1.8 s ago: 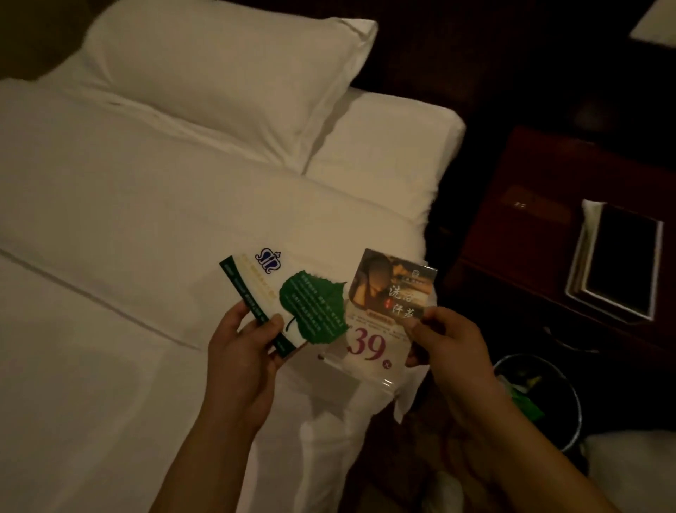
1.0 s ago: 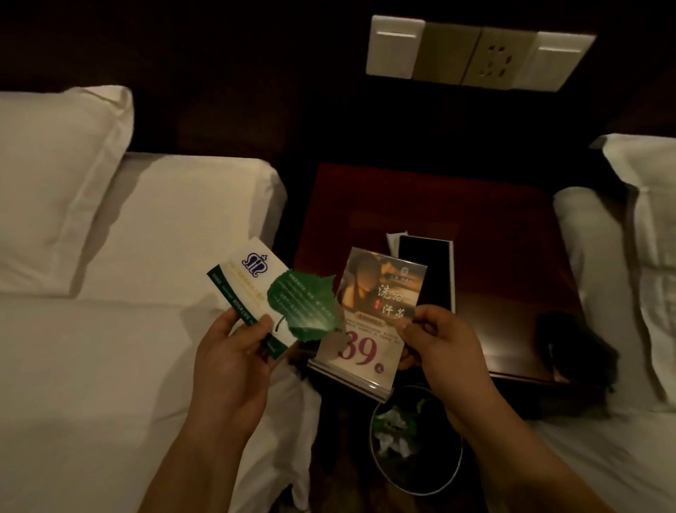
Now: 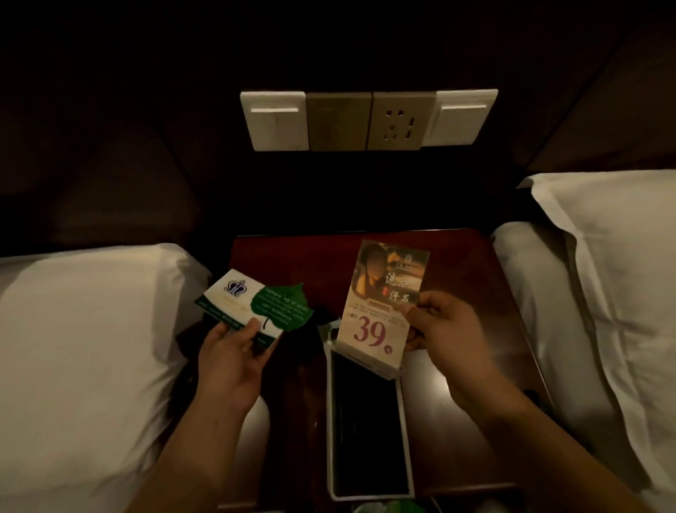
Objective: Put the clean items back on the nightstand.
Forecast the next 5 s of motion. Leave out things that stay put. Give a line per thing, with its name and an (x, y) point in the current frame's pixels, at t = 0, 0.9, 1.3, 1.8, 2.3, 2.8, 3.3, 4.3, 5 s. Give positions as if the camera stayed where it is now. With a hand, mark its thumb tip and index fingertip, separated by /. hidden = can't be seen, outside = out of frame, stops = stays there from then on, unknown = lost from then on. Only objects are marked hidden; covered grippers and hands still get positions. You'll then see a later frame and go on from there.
white card with green leaf: (254, 308) (325, 258) (321, 254) (321, 254) (324, 260) (365, 257) (371, 267) (350, 256) (344, 246)
acrylic sign stand marked 39: (381, 308) (405, 249) (381, 251) (271, 252) (237, 250) (262, 249) (265, 244) stops
left hand: (259, 324)/(253, 304) (323, 280)/(317, 271) (305, 293)/(304, 279) (250, 259)/(263, 256) (220, 261)/(232, 257) (247, 259)/(255, 255) (246, 250)/(255, 240) (318, 283)/(310, 255) (324, 297)/(305, 258)
right hand: (405, 305)/(400, 309) (426, 245)/(422, 253) (405, 244)/(400, 251) (329, 247)/(324, 250) (355, 265)/(356, 273) (398, 268)/(398, 268) (408, 280)/(410, 278) (396, 254)/(395, 246) (379, 258)/(382, 241)

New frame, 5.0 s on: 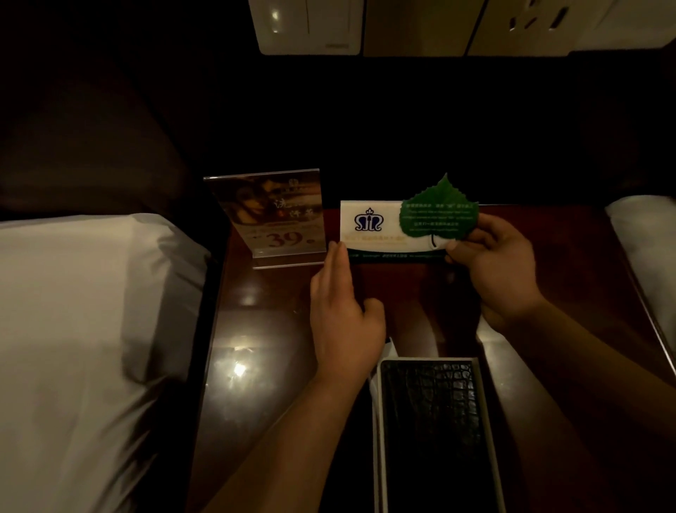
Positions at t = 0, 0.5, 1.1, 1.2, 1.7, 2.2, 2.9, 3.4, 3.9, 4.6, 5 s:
white card with green leaf: (405, 228) (388, 231) (388, 231) (388, 231) (388, 231) (396, 233) stops
black leather hotel folder: (436, 446) (436, 446) (436, 446) (436, 446) (436, 446) (436, 446) (436, 446) (441, 491) outside (382, 492) (366, 485)
left hand: (365, 302)/(337, 243) (225, 254)/(196, 233) (246, 244)/(251, 229) (248, 247)/(248, 230) (243, 272)/(233, 229) (250, 267)/(237, 227) (256, 307)/(237, 264) (410, 505)/(389, 453) outside/(354, 487) outside/(333, 469) outside/(298, 450)
right hand: (449, 247)/(453, 219) (415, 191)/(418, 154) (322, 199)/(324, 201) (324, 201)/(324, 203) (461, 255)/(472, 228) (450, 268)/(472, 234) (498, 366)/(492, 350) (468, 497)/(477, 433) outside/(374, 483) (411, 475)/(402, 453) (395, 492)/(399, 444)

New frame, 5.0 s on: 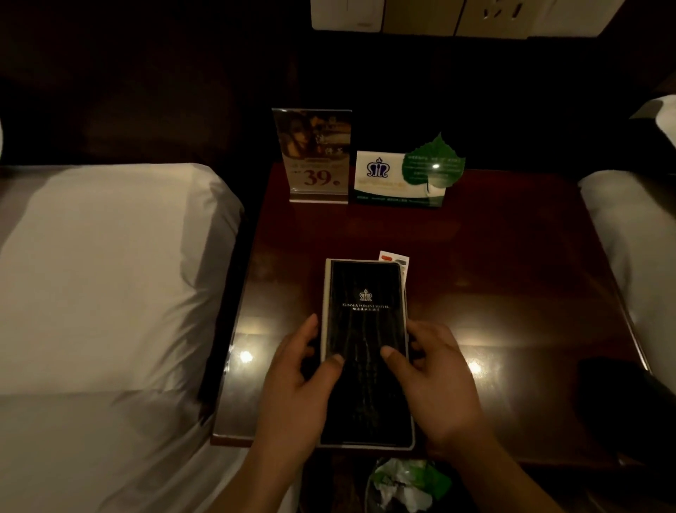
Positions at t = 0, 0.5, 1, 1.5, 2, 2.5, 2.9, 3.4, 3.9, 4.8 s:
black leather hotel folder: (365, 349) (325, 349) stops
left hand: (332, 354)/(318, 312) (287, 337)/(281, 300) (298, 349)/(281, 293) (303, 357)/(282, 299) (296, 364)/(276, 304) stops
right hand: (387, 346)/(392, 319) (348, 339)/(357, 308) (347, 294)/(344, 280) (360, 364)/(355, 337) (354, 367)/(348, 331) (352, 312)/(356, 282) (324, 258)/(340, 236) (359, 326)/(369, 295) (353, 340)/(348, 304) (342, 241)/(346, 213)

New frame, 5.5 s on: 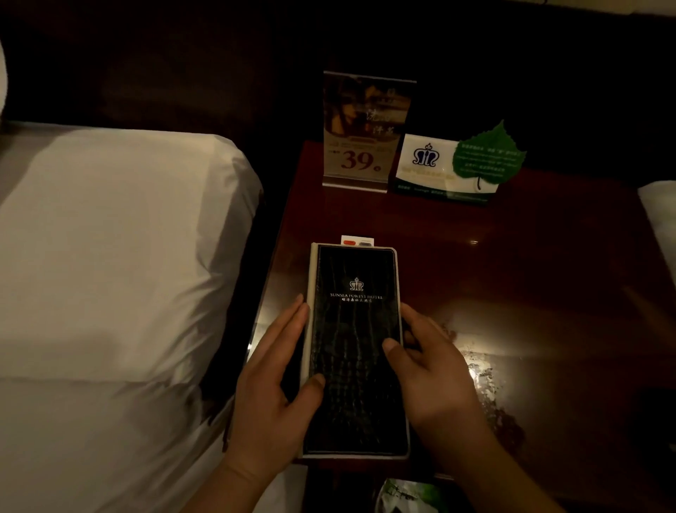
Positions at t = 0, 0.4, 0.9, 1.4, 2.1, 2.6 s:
left hand: (317, 372)/(307, 300) (317, 372)/(306, 301) (318, 371)/(306, 300) (318, 372)/(308, 302) (311, 345)/(305, 298) (306, 336)/(304, 295)
right hand: (385, 338)/(377, 302) (370, 252)/(381, 221) (360, 248)/(372, 217) (390, 338)/(394, 299) (396, 362)/(402, 320) (386, 368)/(402, 319)

